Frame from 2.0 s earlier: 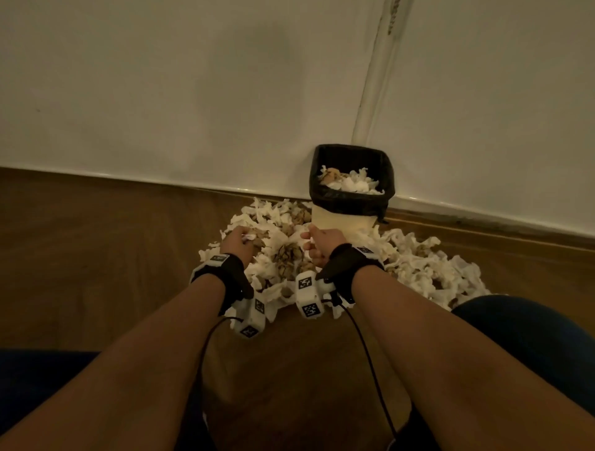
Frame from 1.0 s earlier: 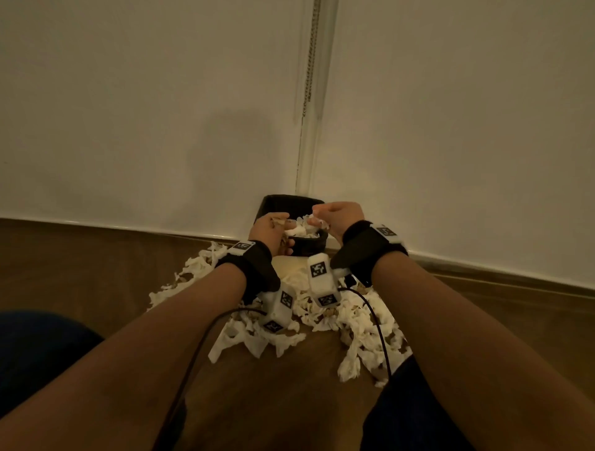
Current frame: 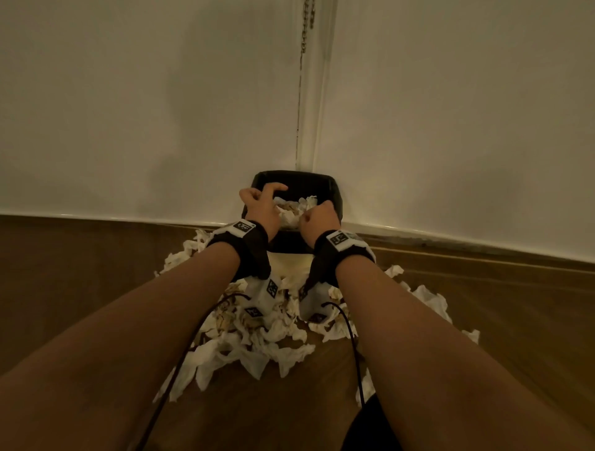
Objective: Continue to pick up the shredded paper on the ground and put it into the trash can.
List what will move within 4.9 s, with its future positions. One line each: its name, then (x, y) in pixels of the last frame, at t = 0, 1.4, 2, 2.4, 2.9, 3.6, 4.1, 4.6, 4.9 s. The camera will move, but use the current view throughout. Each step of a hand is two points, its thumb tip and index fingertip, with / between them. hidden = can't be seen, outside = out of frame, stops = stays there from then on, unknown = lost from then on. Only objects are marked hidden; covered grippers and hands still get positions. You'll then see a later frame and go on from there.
crumpled white paper: hidden hidden (178, 350) (178, 350) (167, 349) (202, 297) (239, 242) (262, 216) (275, 203)
crumpled brown paper wad: (231, 299) (231, 299) (231, 299) (231, 299) (231, 295) (255, 283) (310, 216) (332, 206) (335, 203)
left hand: (267, 211)/(281, 191) (205, 300)/(210, 292) (191, 376)/(187, 363) (170, 380)/(174, 358) (179, 346)/(168, 354) (169, 335)/(181, 338) (230, 241)/(247, 229) (262, 213)/(262, 207) (273, 211)/(271, 200)
right hand: (304, 216)/(309, 214) (247, 251)/(251, 254) (233, 322)/(234, 322) (231, 322)/(232, 324) (220, 336)/(221, 317) (231, 295)/(240, 283) (297, 230)/(296, 207) (326, 221)/(329, 202) (329, 208)/(332, 198)

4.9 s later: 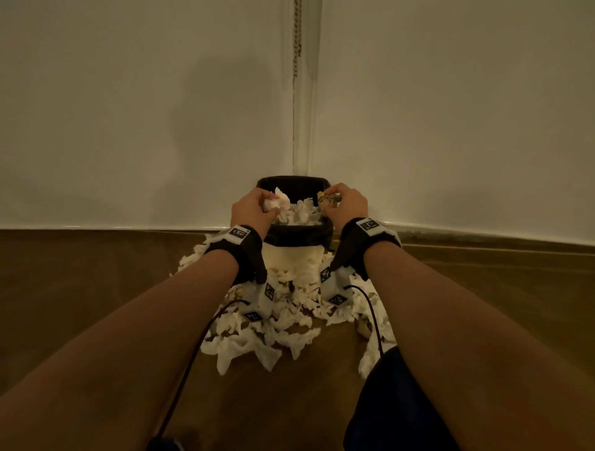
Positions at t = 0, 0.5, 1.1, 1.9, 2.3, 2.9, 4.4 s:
small brown paper scrap: hidden hidden hidden (249, 290) (253, 288) (248, 297) (280, 190)
crumpled brown paper piece: hidden hidden hidden (261, 307) (259, 306) (263, 304) (317, 190)
left hand: (276, 206)/(273, 197) (287, 218)/(286, 215) (285, 216)/(282, 217) (240, 288)/(242, 283) (248, 295)/(254, 284) (244, 302)/(244, 294) (281, 188)/(281, 188)
right hand: (323, 202)/(325, 194) (307, 215)/(308, 209) (296, 216)/(303, 215) (277, 275)/(279, 283) (260, 310)/(260, 309) (266, 310)/(266, 301) (313, 191)/(318, 188)

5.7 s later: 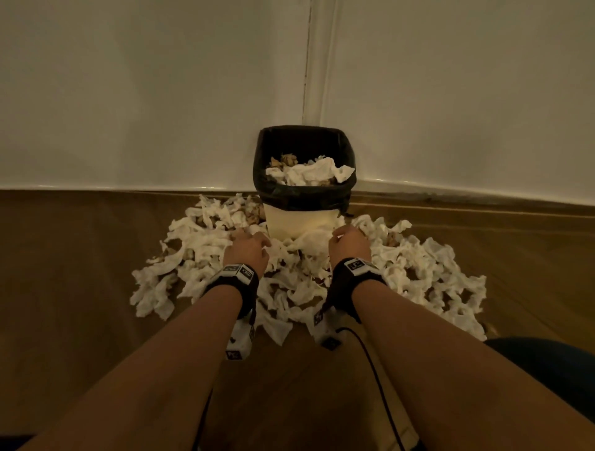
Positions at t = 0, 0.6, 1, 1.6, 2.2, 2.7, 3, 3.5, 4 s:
bunch of white shredded paper: (277, 247) (274, 250) (275, 245) (271, 248) (261, 248) (249, 207) (280, 160) (298, 82) (307, 60)
large bunch of white shredded paper: (316, 242) (311, 246) (317, 238) (320, 244) (321, 239) (327, 194) (370, 161) (432, 125) (469, 104)
left hand: (264, 249)/(267, 243) (273, 264)/(276, 258) (267, 246)/(265, 239) (258, 247)/(251, 245) (258, 216)/(255, 228) (229, 195)/(248, 189) (247, 104)/(286, 131) (288, 95)/(284, 33) (304, 55)/(314, 26)
right hand: (335, 235)/(334, 233) (326, 254)/(319, 241) (343, 245)/(335, 236) (334, 243)/(334, 237) (319, 230)/(338, 220) (338, 174)/(333, 178) (383, 104)/(352, 120) (444, 110)/(449, 69) (451, 106)/(459, 92)

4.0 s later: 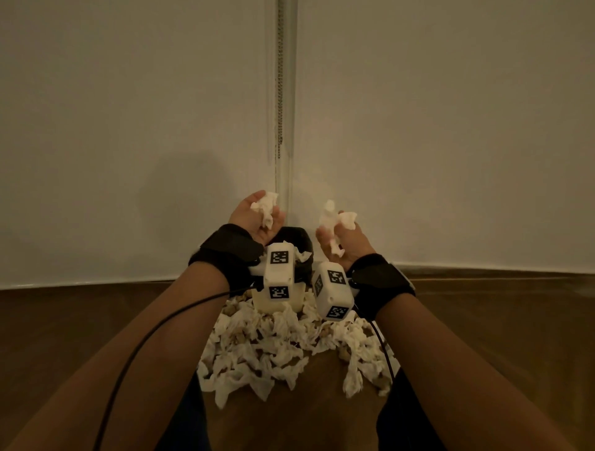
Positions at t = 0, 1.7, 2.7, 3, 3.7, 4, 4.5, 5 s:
bunch of white shredded paper: (266, 207) (265, 239) (268, 245) stops
large bunch of white shredded paper: (336, 221) (297, 233) (291, 241) stops
crumpled white tissue: hidden hidden hidden (287, 310) (285, 310) (288, 311) (274, 319) (280, 319)
left hand: (265, 205)/(268, 196) (257, 238)/(259, 233) (280, 260)/(286, 271) (279, 304)/(283, 306) (293, 324)/(291, 318) (288, 317)/(286, 321) (274, 326)/(268, 321) (280, 317)/(282, 323)
right hand: (332, 221)/(331, 217) (296, 227)/(303, 228) (321, 253)/(324, 252) (310, 274)/(321, 274) (333, 310)/(331, 317) (335, 320)/(333, 320) (325, 331)/(328, 328) (327, 326)/(329, 322)

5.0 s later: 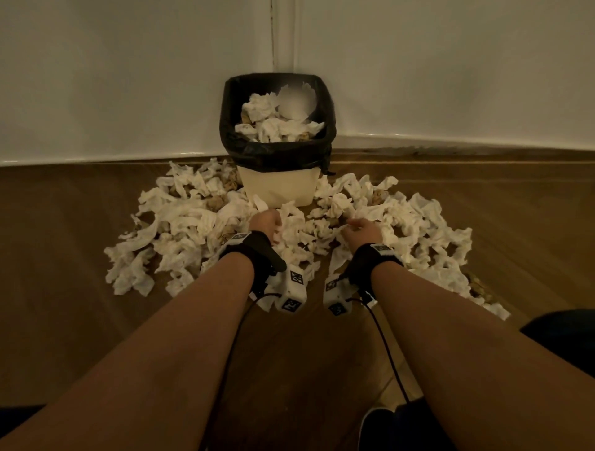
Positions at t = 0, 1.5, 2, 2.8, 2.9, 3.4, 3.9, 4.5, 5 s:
crumpled white tissue: (282, 219) (281, 190) (282, 105) (256, 84) (256, 77) (285, 102) (262, 109) stops
brown paper ball: (345, 221) (331, 176) (386, 88) (344, 99) (338, 102) (316, 120) hidden hidden hidden
left hand: (281, 217)/(285, 223) (270, 187)/(265, 168) (291, 43)/(296, 63) (243, 75)/(242, 55) (254, 81)/(242, 67) (281, 99)/(271, 87) (278, 135)/(269, 137) (277, 115)/(265, 138) (239, 212)/(252, 218)
right hand: (345, 226)/(347, 221) (335, 180)/(334, 154) (392, 100)/(393, 68) (348, 105)/(341, 83) (334, 112)/(333, 88) (318, 119)/(315, 116) (282, 160)/(281, 145) (311, 130)/(313, 116) (297, 203)/(303, 216)

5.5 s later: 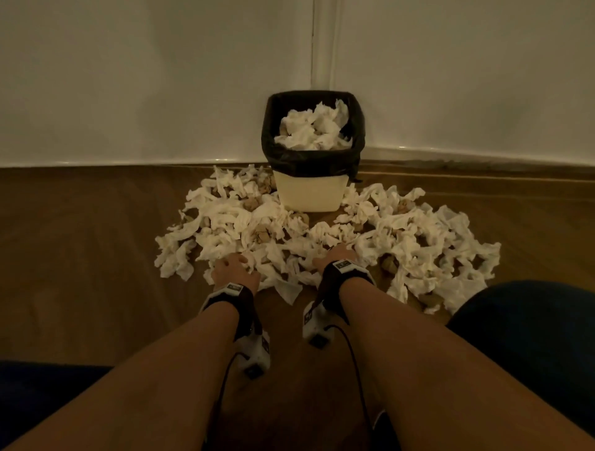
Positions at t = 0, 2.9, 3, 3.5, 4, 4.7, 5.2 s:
handful of white paper scraps: (251, 264) (249, 217) (239, 192) (253, 76) (300, 76) (302, 125) (301, 126)
small white paper piece: hidden (331, 199) (341, 173) (379, 108) (382, 90) (332, 134) (322, 137)
left hand: (254, 271)/(242, 263) (232, 209)/(219, 208) (227, 189)/(233, 180) (270, 87)/(250, 67) (303, 75)/(300, 83) (305, 131)/(303, 126) (301, 151)/(301, 143)
right hand: (311, 274)/(327, 256) (324, 195)/(321, 176) (336, 177)/(332, 149) (382, 104)/(374, 95) (380, 97)/(379, 83) (342, 127)/(331, 127) (319, 150)/(320, 150)

